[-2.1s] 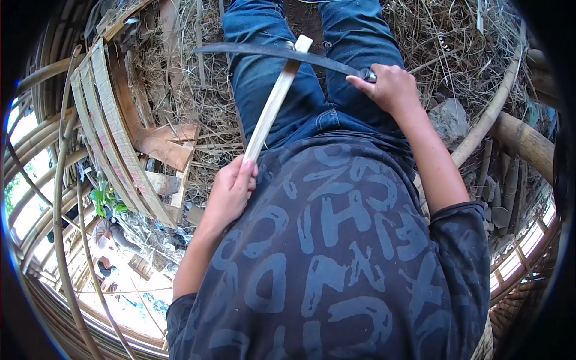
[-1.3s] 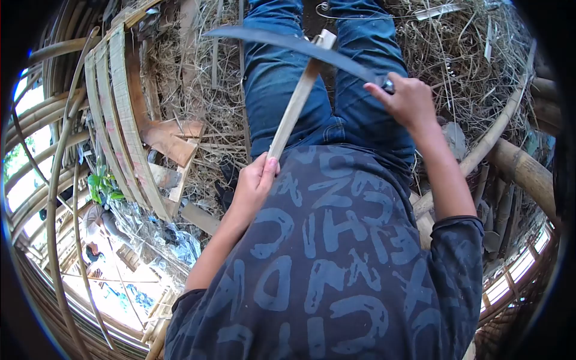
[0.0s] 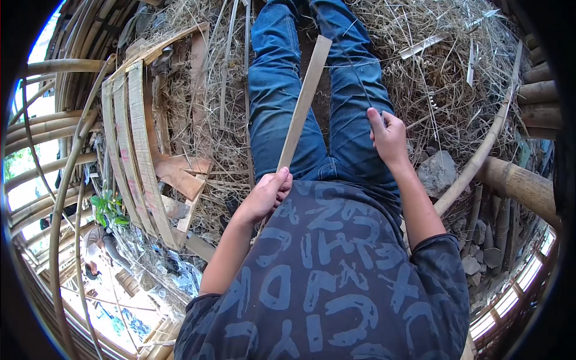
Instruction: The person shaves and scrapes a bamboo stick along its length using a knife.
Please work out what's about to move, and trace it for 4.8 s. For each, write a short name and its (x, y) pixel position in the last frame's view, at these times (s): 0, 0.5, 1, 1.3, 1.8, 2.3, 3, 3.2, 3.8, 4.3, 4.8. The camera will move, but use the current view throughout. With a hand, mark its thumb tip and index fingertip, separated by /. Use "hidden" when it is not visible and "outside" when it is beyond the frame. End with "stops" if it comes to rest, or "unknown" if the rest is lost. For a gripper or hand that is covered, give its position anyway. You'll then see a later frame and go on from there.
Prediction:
long curved knife: (353, 68) (297, 73) (270, 133) (293, 113) (280, 126) (290, 127) (279, 121) (307, 91) (324, 97) (309, 93) (311, 105)
flat bamboo stick: (301, 110) (313, 110) (325, 117) (315, 119) (325, 126) (326, 127) (313, 120) (317, 130) (308, 138) (309, 138) (316, 134)
left hand: (287, 166)/(277, 189) (296, 162)/(289, 184) (302, 161)/(299, 170) (295, 161)/(292, 170) (300, 167)/(299, 168) (296, 171)/(294, 176) (291, 171)/(289, 176) (291, 176)/(288, 183) (280, 185)/(277, 192) stops
right hand: (368, 111)/(375, 131) (341, 126)/(361, 142) (326, 154)/(359, 147) (344, 139)/(373, 136) (335, 147)/(365, 143) (349, 141)/(378, 134) (340, 136)/(371, 129) (362, 117)/(391, 115) (379, 120)/(408, 119) (366, 119)/(396, 114) (375, 120)/(400, 115)

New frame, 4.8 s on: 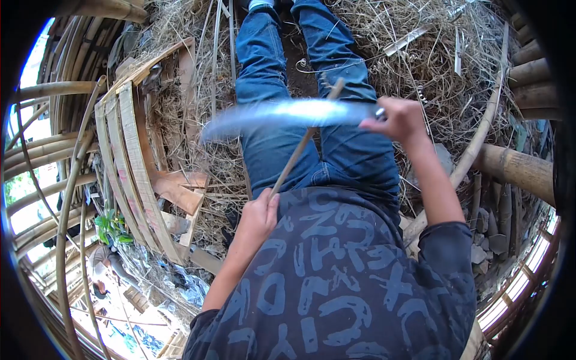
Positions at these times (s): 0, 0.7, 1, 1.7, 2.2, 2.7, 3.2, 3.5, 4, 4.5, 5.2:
long curved knife: (297, 113) (361, 32) (290, 82) (313, 69) (307, 81) (360, 49) (322, 76) (327, 84) (315, 93) (304, 104) (312, 94)
flat bamboo stick: (304, 141) (305, 108) (308, 114) (293, 125) (318, 110) (306, 119) (320, 126) (324, 132) (314, 141) (310, 149) (297, 142)
left hand: (275, 194)/(273, 199) (280, 166)/(274, 176) (284, 172)/(278, 181) (275, 186)/(272, 194) (289, 172)/(281, 182) (291, 165)/(283, 178) (300, 167)/(292, 178) (302, 170)/(295, 179) (292, 179)/(285, 187) (288, 192)/(282, 200) (279, 188)/(272, 199)
right hand: (362, 122)/(388, 113) (376, 105)/(368, 126) (359, 119)/(379, 114) (375, 110)/(396, 106) (348, 119)/(363, 124) (364, 106)/(369, 125) (361, 119)/(375, 120) (367, 123)/(383, 121) (358, 126)/(376, 121) (354, 130)/(372, 124) (363, 132)/(377, 121)

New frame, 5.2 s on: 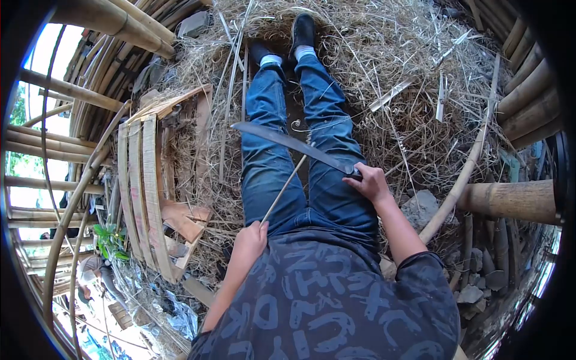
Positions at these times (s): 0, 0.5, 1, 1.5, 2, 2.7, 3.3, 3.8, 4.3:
long curved knife: (301, 147) (308, 135) (314, 133) (318, 137) (307, 151) (318, 150) (333, 129) (308, 153) (303, 166)
flat bamboo stick: (285, 186) (285, 186) (307, 173) (306, 176) (304, 178) (305, 177) (304, 175) (311, 174) (309, 175)
left hand: (267, 223)/(261, 232) (268, 225)/(263, 234) (286, 204)/(279, 211) (284, 207)/(279, 213) (283, 209)/(277, 217) (284, 208)/(279, 215) (283, 208)/(278, 216) (286, 205)/(284, 210) (285, 205)/(283, 211)
right hand: (342, 180)/(356, 171) (342, 170)/(357, 167) (352, 172)/(365, 164) (348, 167)/(364, 170) (345, 172)/(364, 172) (352, 175)/(370, 176) (363, 162)/(379, 165) (346, 177)/(364, 177) (344, 180)/(364, 177)

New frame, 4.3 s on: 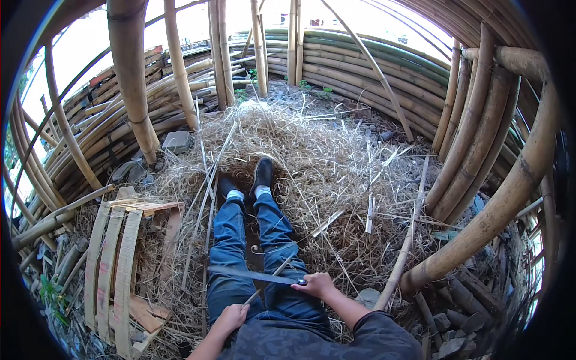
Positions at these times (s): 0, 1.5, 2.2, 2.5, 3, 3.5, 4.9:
long curved knife: (261, 276) (262, 269) (272, 257) (267, 262) (291, 251) (246, 273) (273, 261)
left hand: (248, 305)/(245, 311) (247, 305)/(245, 310) (248, 305)/(245, 311) (247, 306)/(243, 312) (247, 305)/(243, 310) (257, 302)/(252, 309) (260, 301)/(257, 307)
right hand: (294, 284)/(310, 283) (294, 279)/(311, 278) (299, 275)/(315, 276) (300, 275)/(316, 275) (298, 268)/(308, 277) (280, 287)/(295, 284) (298, 279)/(314, 280)

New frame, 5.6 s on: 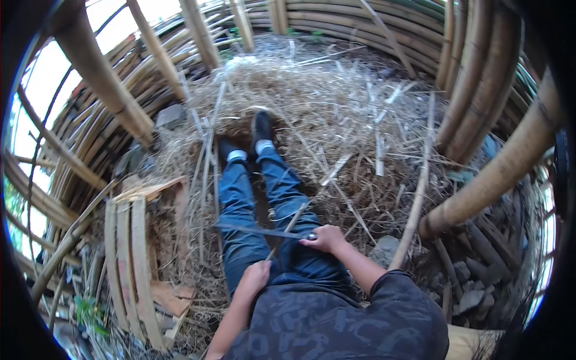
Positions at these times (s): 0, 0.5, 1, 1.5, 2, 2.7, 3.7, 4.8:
long curved knife: (268, 232) (263, 230) (266, 221) (274, 209) (342, 173) (236, 211) (295, 150) (301, 147)
flat bamboo stick: (284, 234) (280, 236) (279, 237) (271, 249) (220, 231) (253, 227) (290, 226) (289, 218)
left hand: (269, 261)/(267, 267) (267, 256)/(264, 266) (267, 257)/(265, 267) (250, 276)/(248, 283) (219, 270)/(224, 280) (243, 272)/(246, 282) (278, 264)/(276, 279) (275, 256)/(268, 275)
right hand: (300, 243)/(319, 239) (293, 241)/(314, 237) (295, 236)/(314, 236) (299, 229)/(315, 232) (331, 201)/(326, 218) (292, 236)/(295, 229) (284, 230)/(290, 230) (289, 227)/(293, 225)

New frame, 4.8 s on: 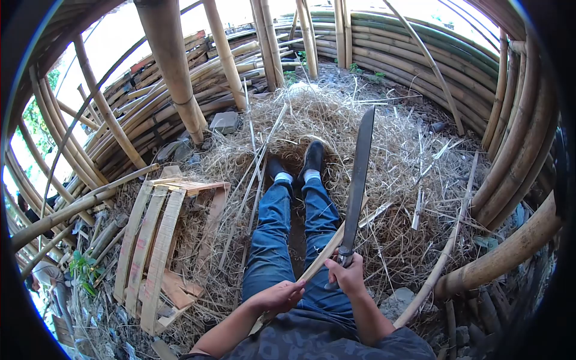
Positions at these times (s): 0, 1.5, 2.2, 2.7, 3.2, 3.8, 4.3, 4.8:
long curved knife: (356, 189) (271, 238) (279, 230) (288, 257) (282, 242) (302, 222) (321, 194) (325, 204)
flat bamboo stick: (328, 251) (310, 230) (301, 228) (306, 230) (295, 224) (297, 247) (296, 259) (285, 240)
left hand: (304, 282)/(293, 297) (288, 270)/(280, 273) (283, 273)/(275, 276) (282, 276)/(278, 275) (282, 274)/(274, 275) (279, 285)/(273, 285) (276, 298)/(270, 297) (268, 280)/(267, 293)
right hand: (327, 259)/(330, 258) (322, 264)/(346, 258) (324, 261)/(348, 254) (334, 262)/(361, 247) (331, 260)/(356, 250) (343, 241)/(366, 234) (353, 222)/(374, 221) (338, 241)/(333, 261)

